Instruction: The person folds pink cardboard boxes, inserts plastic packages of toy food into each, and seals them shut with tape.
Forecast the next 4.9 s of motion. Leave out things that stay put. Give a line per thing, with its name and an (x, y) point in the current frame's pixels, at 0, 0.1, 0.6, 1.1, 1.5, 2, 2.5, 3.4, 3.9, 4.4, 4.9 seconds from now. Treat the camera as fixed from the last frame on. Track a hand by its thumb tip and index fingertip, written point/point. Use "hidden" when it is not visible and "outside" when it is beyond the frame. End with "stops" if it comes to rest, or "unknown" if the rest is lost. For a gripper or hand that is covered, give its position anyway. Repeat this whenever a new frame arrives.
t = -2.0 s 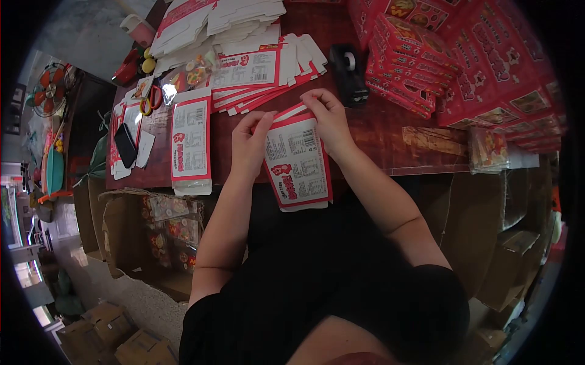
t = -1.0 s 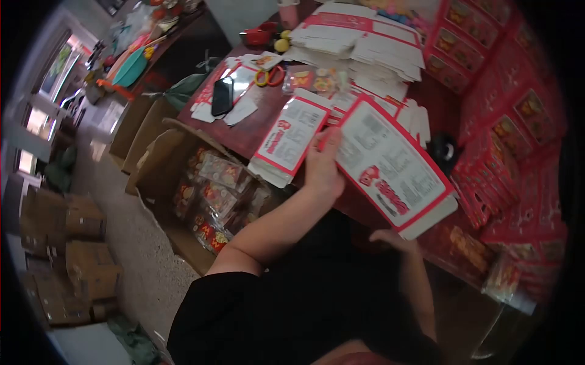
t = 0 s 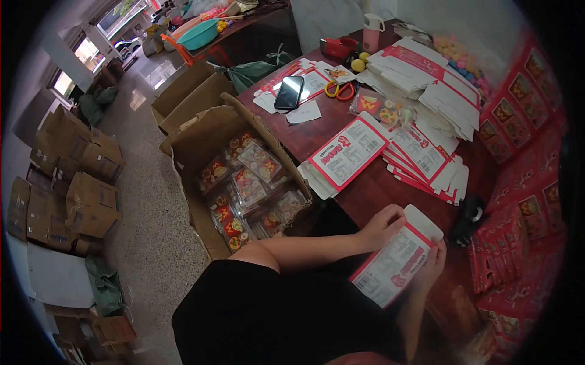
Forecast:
pink cardboard box: (396, 261) (394, 264) (394, 264) (391, 265) (382, 235) (385, 238) (382, 244) (406, 221) (413, 205) (420, 198) (423, 202)
left hand: (407, 225)/(404, 215) (407, 225)/(403, 217) (419, 224)/(415, 220) (407, 221)/(405, 219) (396, 184)/(396, 190) (400, 188)/(399, 193) (427, 219)/(423, 217) (410, 183)/(408, 176) (396, 178)/(399, 177) stops
right hand: (438, 247)/(434, 239) (435, 248)/(433, 242) (436, 238)/(438, 238) (444, 247)/(443, 237) (470, 240)/(468, 240) (463, 245)/(462, 244) (436, 249)/(452, 219) (473, 238)/(475, 236) (471, 239)/(471, 239) (462, 243)/(460, 242) (458, 244)/(476, 228)

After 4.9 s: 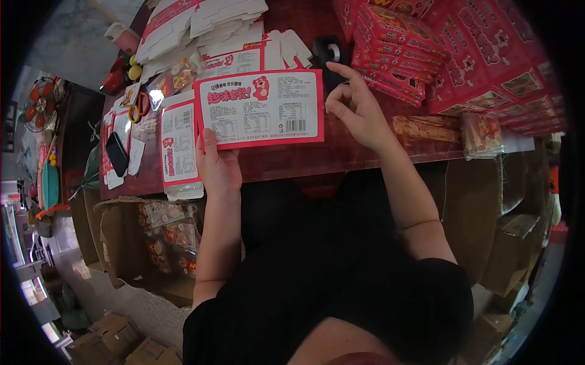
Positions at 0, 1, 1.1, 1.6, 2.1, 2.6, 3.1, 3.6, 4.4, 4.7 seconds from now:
pink cardboard box: (261, 109) (312, 85) (353, 50) (406, 23) stops
pink cardboard box: (180, 143) (180, 143) (180, 136) (179, 141) (287, 142) (292, 158) (299, 166) (285, 148) (299, 158) (304, 171)
left hand: (203, 130)/(212, 119) (197, 132)/(175, 119) (195, 140)/(162, 130) (173, 139)/(149, 136) (264, 136)/(239, 104) (265, 121)/(258, 115) (272, 123)/(270, 122) (234, 120)/(232, 120) (285, 144)/(271, 122) (275, 143)/(266, 129)
right hand: (327, 105)/(331, 70) (353, 79)/(356, 74) (399, 49)/(391, 52) (329, 102)/(331, 84) (302, 101)/(308, 70) (300, 105)/(303, 103) (307, 95)/(304, 95) (325, 95)/(311, 85) (313, 119)/(326, 84) (316, 120)/(312, 109)

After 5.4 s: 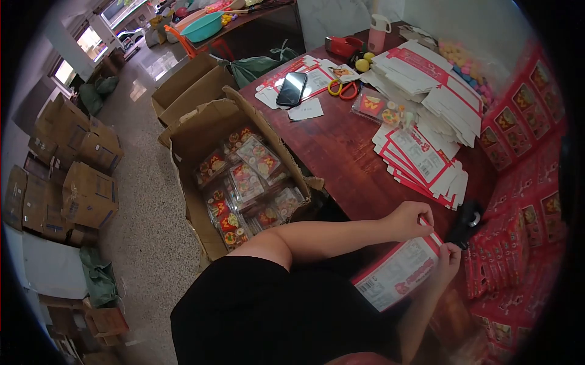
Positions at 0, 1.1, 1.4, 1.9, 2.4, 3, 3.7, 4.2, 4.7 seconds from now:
pink cardboard box: (399, 271) (389, 237) (390, 237) (388, 242) (386, 251) (392, 245) (400, 219) (410, 198) (412, 196)
left hand: (429, 232)/(427, 224) (407, 187)/(404, 193) (407, 187)/(405, 192) (424, 209)/(419, 208) (430, 228)/(425, 226) (433, 211)/(427, 210) (415, 173)/(409, 174) (400, 148)/(396, 150) (389, 145)/(387, 147)
right hand: (443, 248)/(443, 248) (466, 241)/(464, 241) (468, 245)/(466, 246) (444, 253)/(449, 244) (428, 247)/(443, 217) (457, 235)/(453, 227) (468, 248)/(464, 249) (443, 250)/(441, 249) (421, 246)/(445, 235)

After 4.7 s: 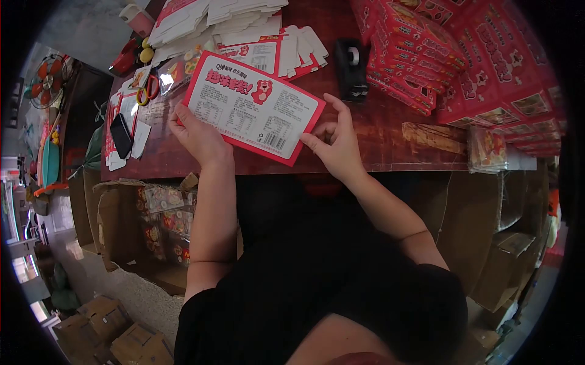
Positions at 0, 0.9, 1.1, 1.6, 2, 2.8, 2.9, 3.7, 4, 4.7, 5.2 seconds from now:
pink cardboard box: (251, 108) (288, 85) (325, 53) (434, 25) stops
pink cardboard box: (251, 54) (251, 54) (251, 54) (251, 54) (216, 63) (144, 161) (148, 172) (98, 168) (117, 140) (140, 152) (115, 221)
clear plastic package of toy food: (181, 69) (181, 69) (181, 69) (181, 69) (181, 69) (181, 69) (181, 69) (181, 69) (181, 69) (182, 47) (243, 108)
left hand: (176, 106)/(183, 104) (247, 105)/(226, 88) (247, 116)/(230, 84) (235, 106)/(225, 96) (258, 104)/(231, 80) (276, 133)/(265, 135) (276, 131)/(277, 144) (225, 152)/(222, 143) (211, 168)/(193, 146) (194, 173)/(179, 162) (227, 173)/(231, 154)
right hand: (305, 138)/(321, 101) (311, 128)/(309, 94) (375, 71)/(380, 61) (349, 76)/(351, 71) (256, 52)/(261, 50) (312, 116)/(312, 101) (300, 121)/(304, 115) (232, 145)/(234, 136) (186, 109)/(195, 106) (194, 48)/(195, 44) (251, 129)/(249, 108)

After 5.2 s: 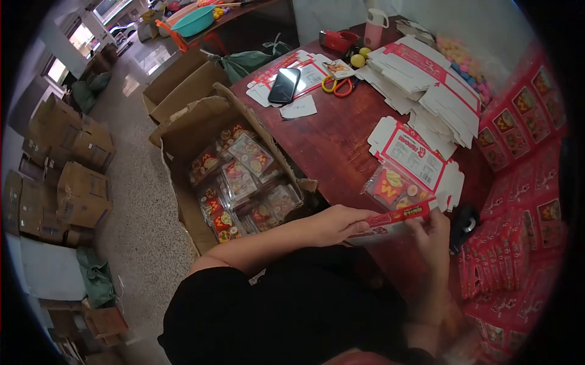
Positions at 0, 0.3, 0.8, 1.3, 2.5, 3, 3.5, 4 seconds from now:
pink cardboard box: (386, 224) (389, 250) (342, 182) (386, 228) (402, 245) (403, 261) (401, 268) (397, 242)
clear plastic package of toy food: (399, 189) (399, 189) (402, 196) (481, 209) hidden hidden hidden hidden
left hand: (369, 227)/(376, 216) (379, 237)/(383, 241) (333, 189)/(333, 172) (364, 225)/(366, 210) (408, 209)/(412, 182) (407, 209)/(403, 203) (411, 226)/(414, 218) (390, 186)/(392, 184)
right hand: (407, 219)/(416, 206) (395, 251)/(402, 244) (402, 203)/(424, 184) (471, 219)/(481, 210) (426, 222)/(441, 203) (430, 231)/(431, 224) (435, 233)/(431, 231) (443, 247)/(444, 226)

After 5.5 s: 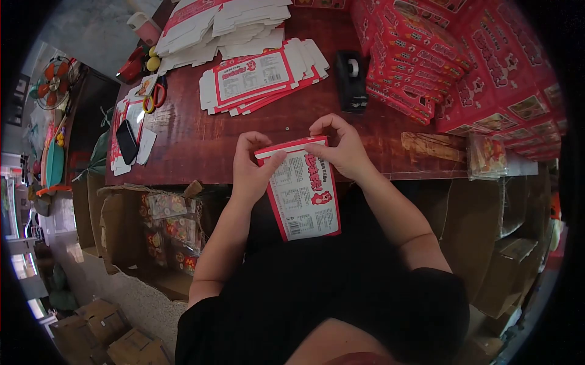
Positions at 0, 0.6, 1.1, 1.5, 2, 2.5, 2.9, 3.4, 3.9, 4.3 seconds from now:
pink cardboard box: (303, 190) (297, 188) (280, 172) (282, 166) (280, 183) (290, 173) (272, 120) (267, 113) (273, 118) (283, 119)
left hand: (279, 149)/(265, 141) (259, 152)/(262, 150) (229, 136)/(240, 138) (232, 128)/(241, 130) (286, 123)/(283, 127) (281, 129)/(278, 124) (220, 124)/(221, 116) (215, 132)/(223, 124) (218, 133)/(227, 124) (222, 135)/(233, 127)
right hand: (308, 145)/(315, 138) (355, 108)/(348, 99) (362, 95)/(366, 93) (359, 108)/(359, 109) (313, 145)/(291, 100) (318, 115)/(306, 107) (361, 92)/(361, 92) (358, 110)/(358, 110) (335, 120)/(334, 91) (338, 110)/(327, 103)

